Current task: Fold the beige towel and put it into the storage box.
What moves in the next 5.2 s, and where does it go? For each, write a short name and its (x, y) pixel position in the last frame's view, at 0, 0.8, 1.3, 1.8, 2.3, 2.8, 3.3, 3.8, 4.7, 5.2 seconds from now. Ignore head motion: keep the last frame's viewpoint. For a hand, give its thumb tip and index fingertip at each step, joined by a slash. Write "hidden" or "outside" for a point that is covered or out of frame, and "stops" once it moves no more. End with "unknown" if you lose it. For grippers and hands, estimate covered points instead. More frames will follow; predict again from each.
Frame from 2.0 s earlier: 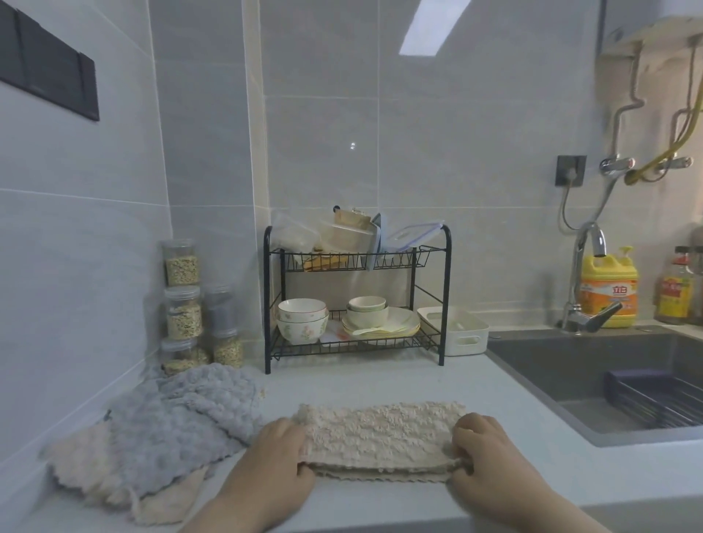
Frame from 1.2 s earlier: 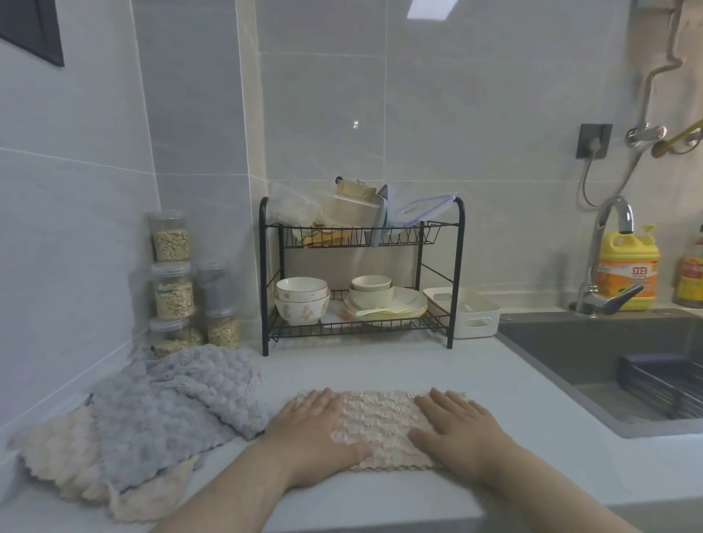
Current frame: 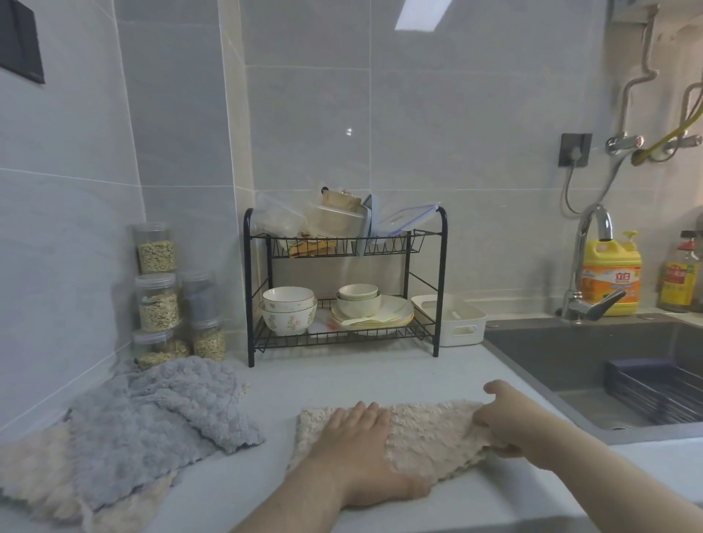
beige towel: (401, 442) (364, 458) (364, 450) (360, 447) (370, 454) (380, 420) (381, 416) (378, 421) (383, 413) (381, 415)
left hand: (428, 485)/(389, 403) (319, 448)/(328, 437) (311, 429)/(323, 411) (345, 466)/(352, 431) (349, 441)/(366, 427) (349, 409)/(350, 409) (346, 419)/(355, 395) (356, 422)/(356, 385) (357, 440)/(356, 404) (349, 432)/(351, 401)
right hand: (489, 422)/(485, 396) (350, 410)/(347, 398) (350, 386)/(351, 392) (378, 425)/(387, 412) (406, 438)/(387, 405) (409, 416)/(400, 411) (411, 428)/(401, 407) (413, 425)/(398, 405) (420, 431)/(411, 410) (412, 425)/(410, 403)

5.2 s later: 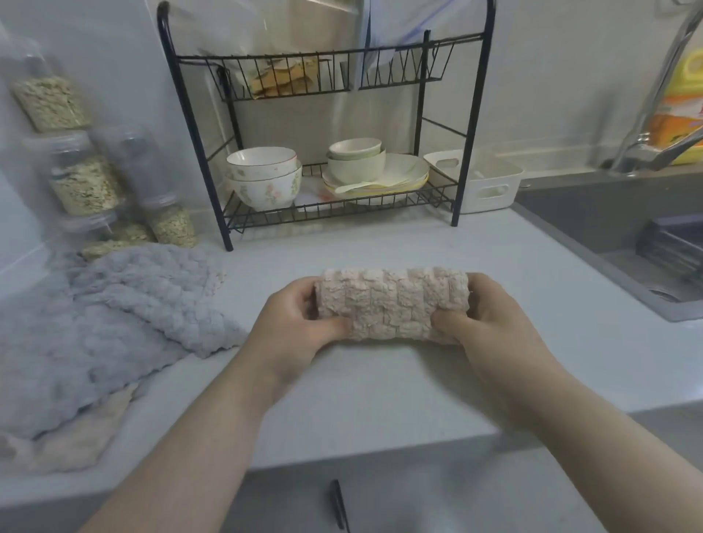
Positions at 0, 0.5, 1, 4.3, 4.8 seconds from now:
beige towel: (392, 304) (385, 284) outside hidden hidden
left hand: (350, 325)/(351, 289) (350, 320)/(350, 277) (629, 49)/(588, 72) unknown
right hand: (433, 314)/(431, 288) (422, 317)/(419, 288) outside unknown

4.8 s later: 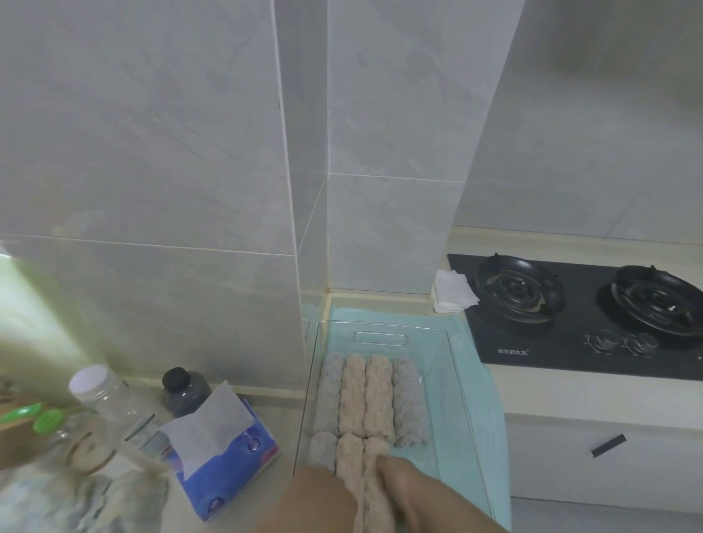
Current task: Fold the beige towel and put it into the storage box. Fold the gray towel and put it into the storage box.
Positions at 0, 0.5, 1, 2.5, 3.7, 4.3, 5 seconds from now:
beige towel: hidden (383, 481) outside hidden hidden hidden hidden

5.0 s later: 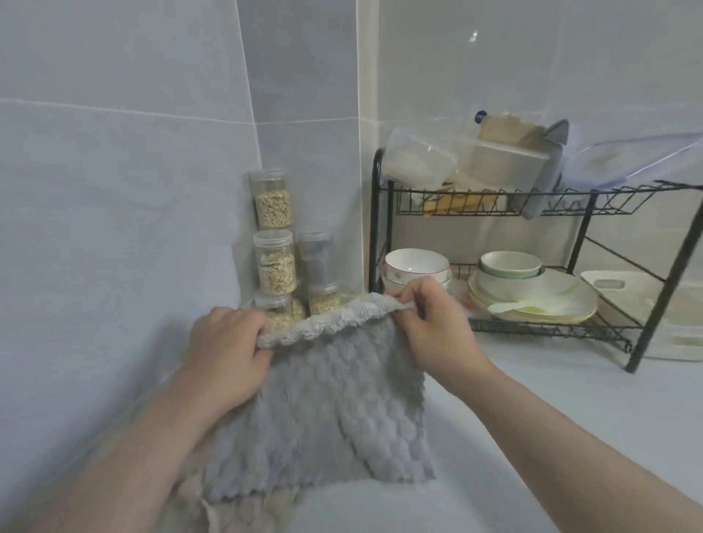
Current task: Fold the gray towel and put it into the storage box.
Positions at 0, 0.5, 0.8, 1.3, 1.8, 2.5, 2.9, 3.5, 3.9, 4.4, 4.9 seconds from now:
gray towel: (324, 396) outside outside outside (542, 523) (534, 491) outside outside outside outside outside
left hand: (267, 348)/(262, 342) (368, 348)/(360, 317) (480, 391)/(506, 387) outside/(471, 442) outside/(454, 431) (427, 351)/(437, 358) (414, 477)/(433, 484) outside outside/(465, 456) outside/(543, 466) outside/(630, 474)
right hand: (396, 305)/(400, 307) (688, 389)/outside (696, 496)/(686, 492) outside/(586, 484) outside/(566, 438) (649, 387)/(641, 389) outside outside outside/(635, 500) outside outside

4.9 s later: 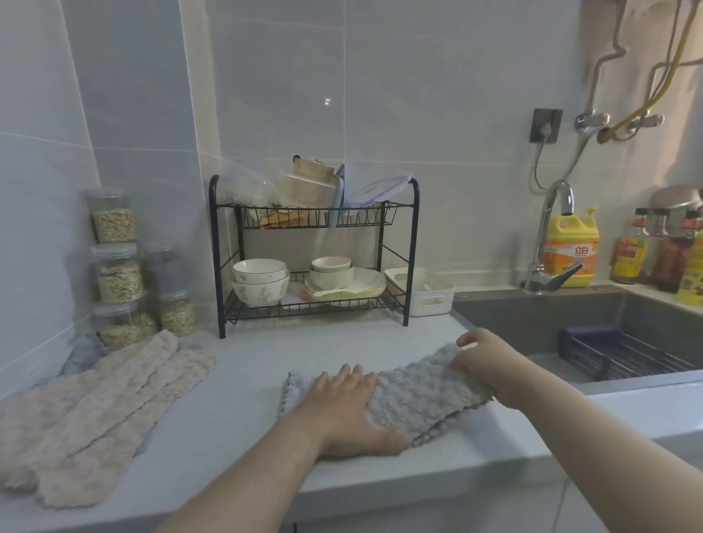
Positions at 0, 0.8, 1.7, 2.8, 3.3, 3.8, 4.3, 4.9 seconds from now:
gray towel: (395, 404) (324, 419) (325, 410) (361, 384) (363, 377) (355, 390) (354, 389) (353, 377)
left hand: (405, 441)/(377, 366) (275, 416)/(268, 429) (300, 420)/(309, 394) (337, 377)/(339, 370) (332, 383)/(341, 360) (335, 392)/(336, 354) (333, 409)/(325, 364) (322, 385)/(315, 366)
right hand: (455, 365)/(455, 347) (299, 367)/(308, 369) (349, 393)/(374, 390) (380, 378)/(378, 370) (392, 390)/(386, 352) (385, 392)/(374, 367) (387, 402)/(382, 363) (382, 380)/(386, 366)

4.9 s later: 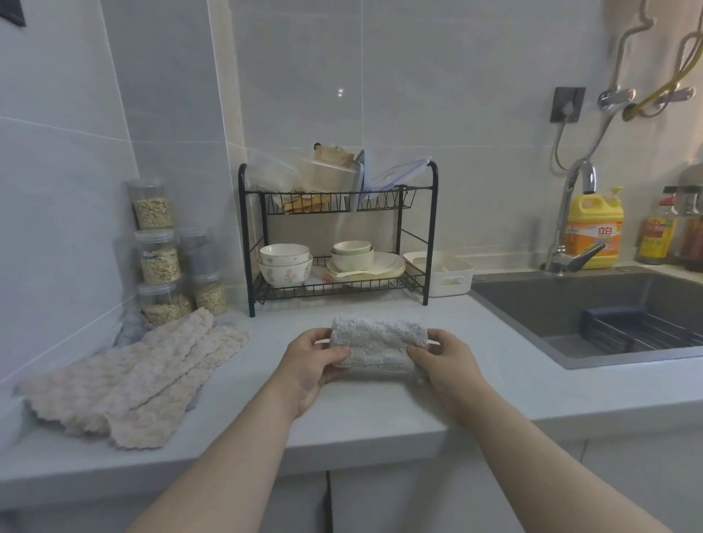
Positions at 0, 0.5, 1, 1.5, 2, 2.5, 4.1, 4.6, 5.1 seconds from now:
gray towel: (378, 346) (380, 349) (389, 319) outside outside hidden outside outside hidden
left hand: (349, 353)/(342, 336) (350, 359)/(344, 338) (361, 327)/(360, 319) (682, 177)/(667, 175) outside outside unknown
right hand: (406, 348)/(409, 336) (412, 354)/(410, 335) (423, 322)/(426, 332) outside unknown

